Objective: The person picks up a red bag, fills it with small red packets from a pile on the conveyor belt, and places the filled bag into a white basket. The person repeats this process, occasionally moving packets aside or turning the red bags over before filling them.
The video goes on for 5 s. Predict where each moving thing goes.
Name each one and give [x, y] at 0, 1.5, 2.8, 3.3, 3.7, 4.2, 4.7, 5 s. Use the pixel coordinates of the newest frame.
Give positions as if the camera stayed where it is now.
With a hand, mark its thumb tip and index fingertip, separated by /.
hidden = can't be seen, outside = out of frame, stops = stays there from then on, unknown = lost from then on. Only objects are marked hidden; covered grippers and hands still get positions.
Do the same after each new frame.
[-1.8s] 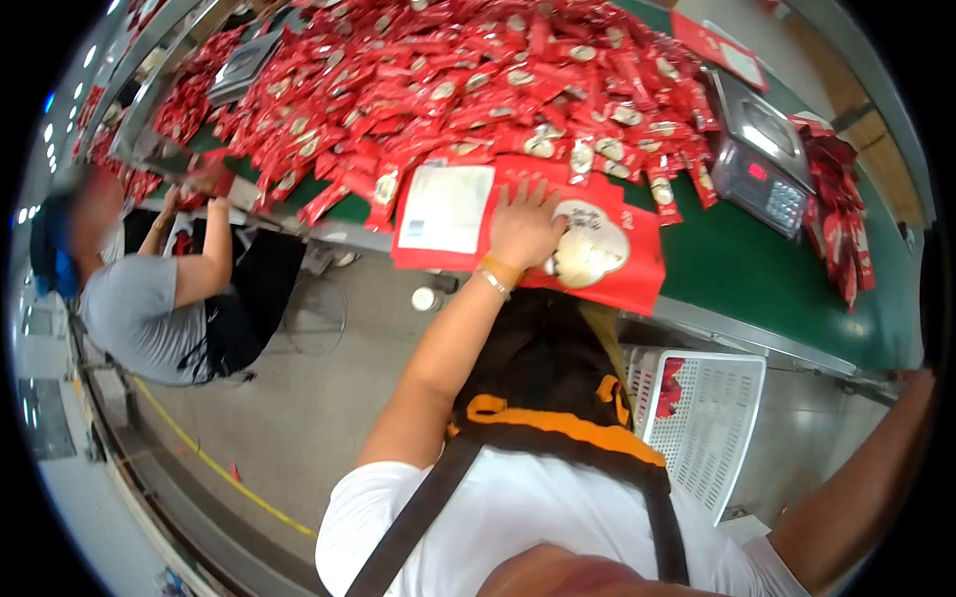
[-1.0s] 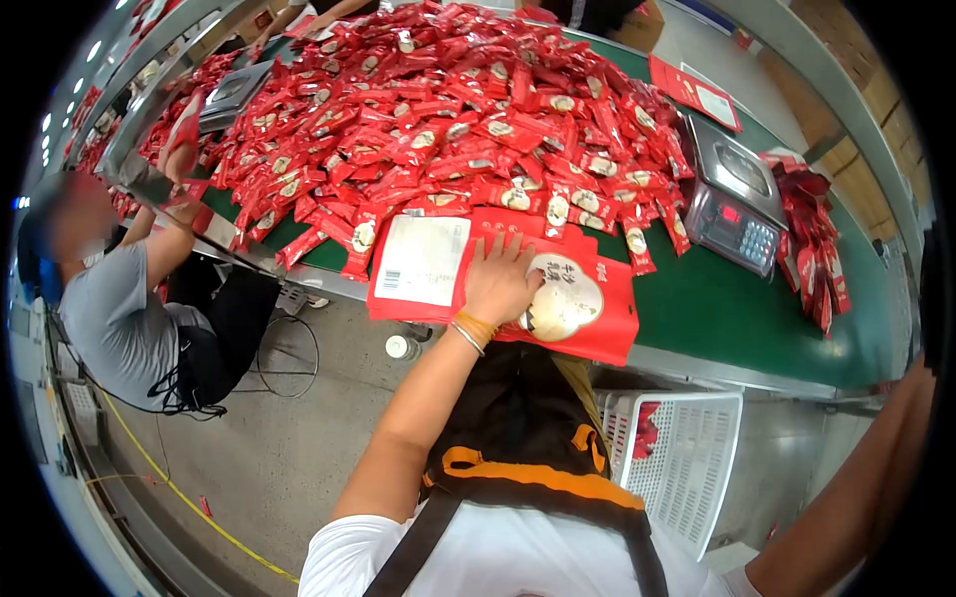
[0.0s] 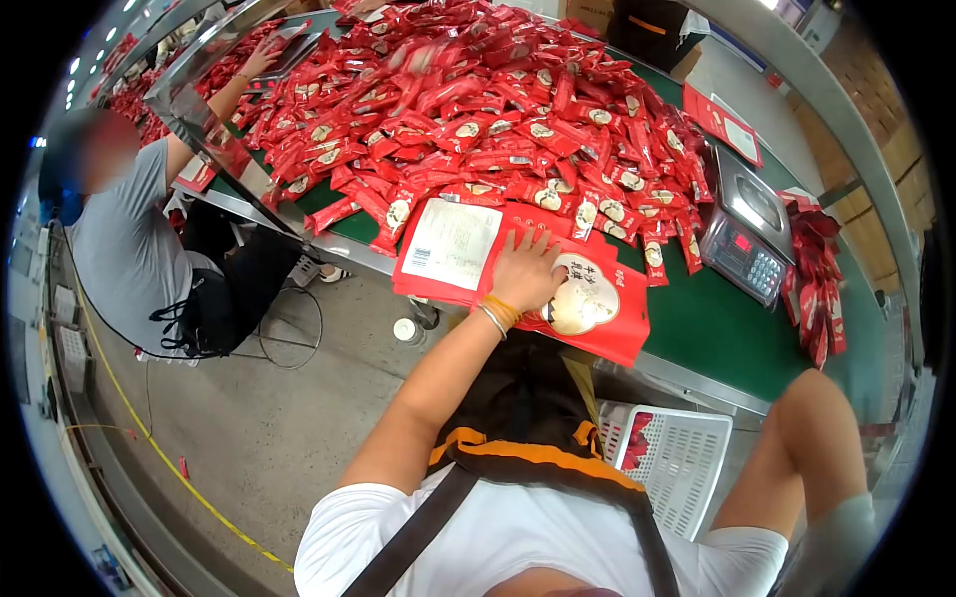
handful of small red packets: hidden [403, 85] [687, 231] hidden hidden hidden hidden hidden

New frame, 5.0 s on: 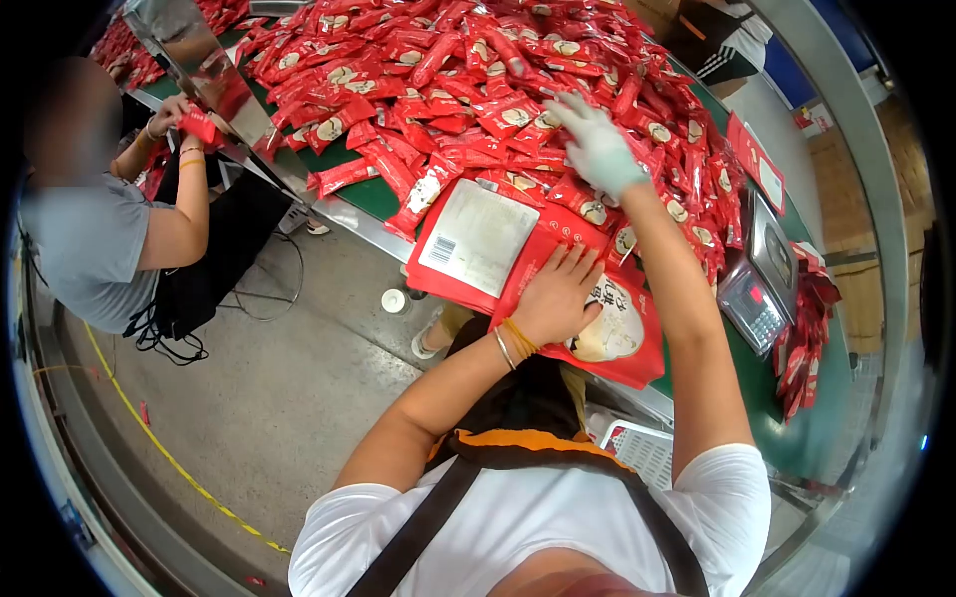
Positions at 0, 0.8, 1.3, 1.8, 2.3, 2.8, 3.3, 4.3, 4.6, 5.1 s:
red bag with cream picture: [597, 319] [607, 323] [607, 321] [592, 318] [711, 307] [793, 296] stops
small red packet: hidden hidden hidden hidden hidden hidden hidden [532, 358] [518, 351] [506, 281]
left hand: [598, 303]/[597, 258] [601, 299]/[604, 258] [605, 297]/[610, 253] [636, 291]/[632, 273] [704, 311]/[722, 290] [598, 332]/[603, 298] [594, 334]/[601, 304] [456, 177]/[403, 147] [474, 217]/[420, 155] [436, 204]/[367, 149]
right hand: [580, 138]/[558, 104] [664, 358]/[665, 346] unknown

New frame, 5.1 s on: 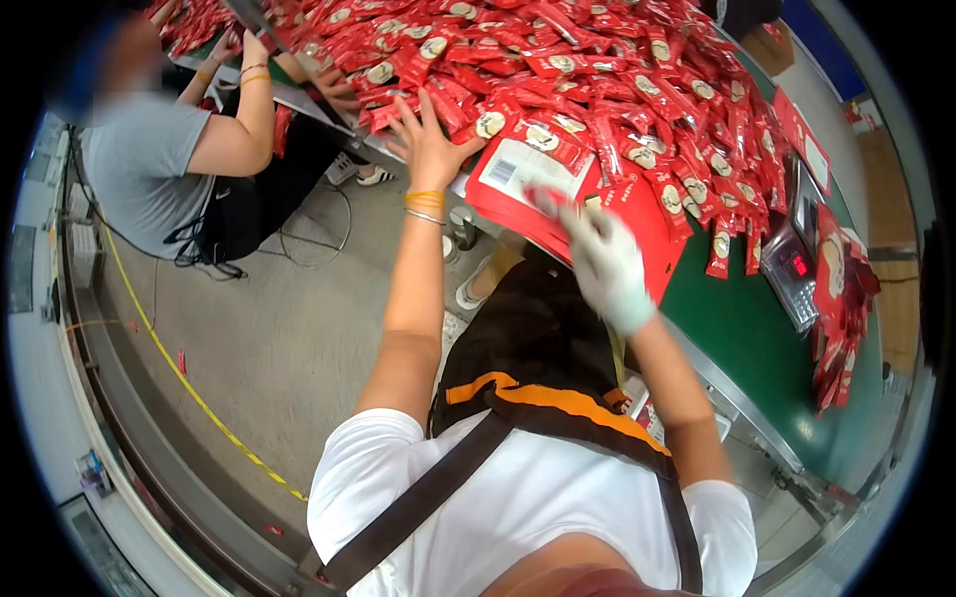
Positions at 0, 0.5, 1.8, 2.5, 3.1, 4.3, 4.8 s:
red bag with cream picture: [831, 266] [831, 266] [830, 266] [811, 404] [805, 375] [785, 338] [799, 377]
left hand: [485, 137]/[419, 86] [537, 99]/[510, 32] [627, 168]/[627, 110] [520, 28]/[454, 14] outside [707, 59]/[707, 46] [724, 114]/[734, 95]
right hand: [577, 244]/[561, 209] [636, 105]/[633, 84] [827, 303]/[826, 294] [819, 440]/[819, 430] [820, 413]/[818, 404] [795, 367]/[794, 358] [803, 417]/[804, 410]

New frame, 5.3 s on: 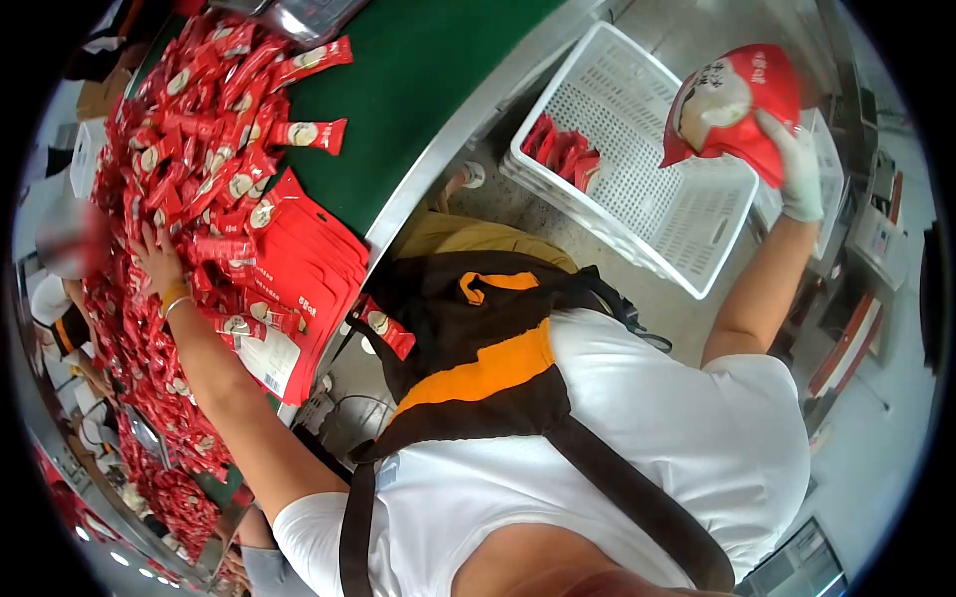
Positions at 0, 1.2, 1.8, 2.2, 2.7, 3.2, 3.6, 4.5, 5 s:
small red packet: [385, 327] [390, 303] hidden hidden hidden hidden hidden hidden hidden
small red packet: hidden hidden hidden [241, 298] [218, 293] [167, 280] hidden hidden hidden
left hand: [161, 225]/[140, 218] [401, 319]/[371, 300] [234, 306]/[191, 296] [181, 280]/[152, 265] [213, 309]/[183, 312] [170, 313]/[148, 297] [145, 291]/[131, 295] [240, 293]/[203, 292] [205, 289]/[167, 282]
right hand: [759, 111]/[748, 104] [449, 165]/[437, 165] [241, 241]/[191, 259] [211, 231]/[168, 259] [221, 226]/[195, 234] [309, 185]/[293, 176] [306, 187]/[287, 174] [292, 195]/[271, 182] [222, 269]/[177, 267]

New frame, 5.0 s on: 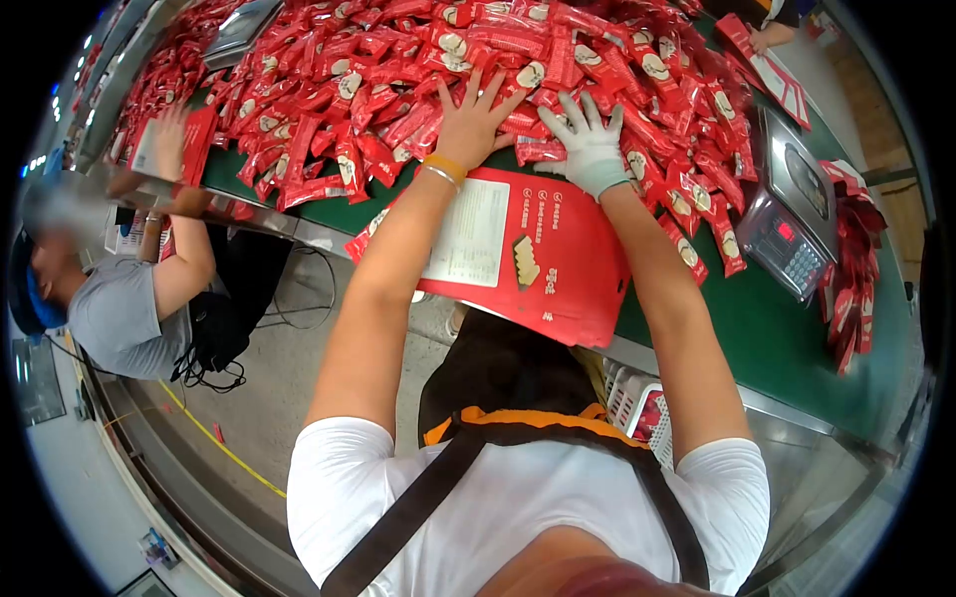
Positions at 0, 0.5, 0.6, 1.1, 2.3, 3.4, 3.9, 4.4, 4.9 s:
red bag with white label: [515, 249] [515, 249] [515, 249] [510, 248] [501, 247] [496, 250] [522, 251] [509, 242] [514, 242]
stack of flat red bags: [518, 255] [518, 255] [518, 255] [521, 263] [513, 275] stops
small red packet: [369, 234] [369, 234] [396, 215] [501, 132] hidden hidden hidden hidden hidden
handful of small red packets: hidden hidden hidden hidden [511, 151] [613, 278] hidden hidden hidden
left hand: [509, 135]/[523, 88] [444, 189]/[443, 149] [406, 225]/[394, 191] [493, 145]/[480, 96] [561, 309]/[567, 283] [559, 265]/[553, 248] [617, 313]/[611, 311] [518, 197]/[516, 194] [512, 215]/[505, 170]
right hand: [540, 161]/[541, 103] [554, 148]/[558, 101] [548, 168]/[554, 144] [531, 206]/[546, 186] [537, 176]/[517, 143] [613, 307]/[629, 266] [558, 287]/[552, 263] [544, 276]/[540, 259] [558, 275]/[556, 264]

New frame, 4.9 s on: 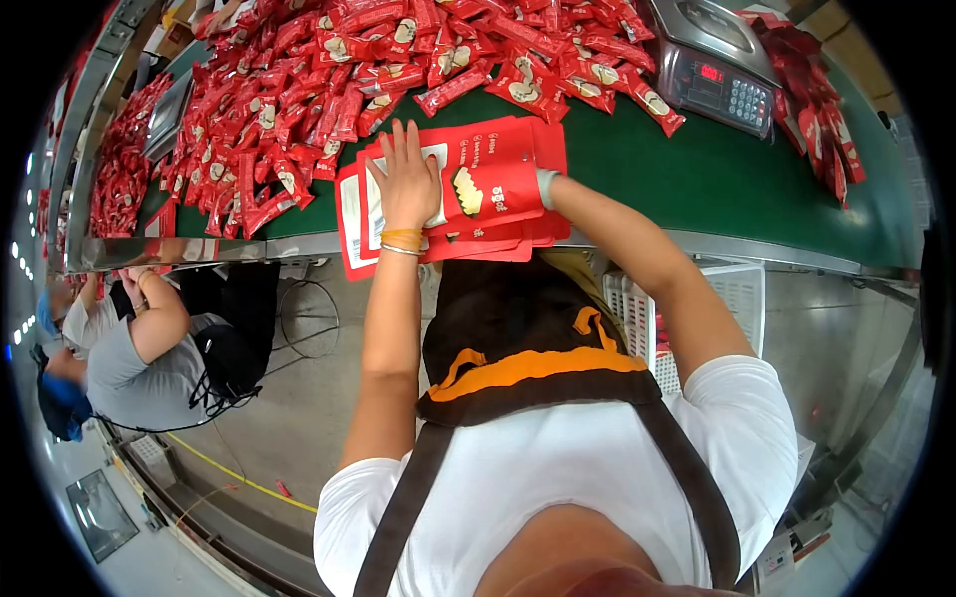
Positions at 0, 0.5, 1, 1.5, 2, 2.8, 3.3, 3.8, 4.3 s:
small red packet: [587, 90] [579, 85] [576, 174] hidden hidden hidden hidden hidden hidden
handful of small red packets: hidden hidden hidden hidden hidden hidden [528, 52] [514, 51] [562, 80]
left hand: [429, 155]/[407, 121] [433, 160]/[413, 126] [431, 155]/[406, 125] [445, 161]/[424, 124] [445, 162]/[426, 129] [436, 159]/[416, 127] [441, 163]/[431, 129] stops
right hand: [499, 194]/[495, 186] [586, 91]/[585, 62] [596, 185]/[578, 147] [525, 155]/[523, 157] [535, 87]/[530, 61] [550, 171]/[527, 146] [529, 149]/[511, 139] [529, 67]/[521, 30] [577, 107]/[575, 77]

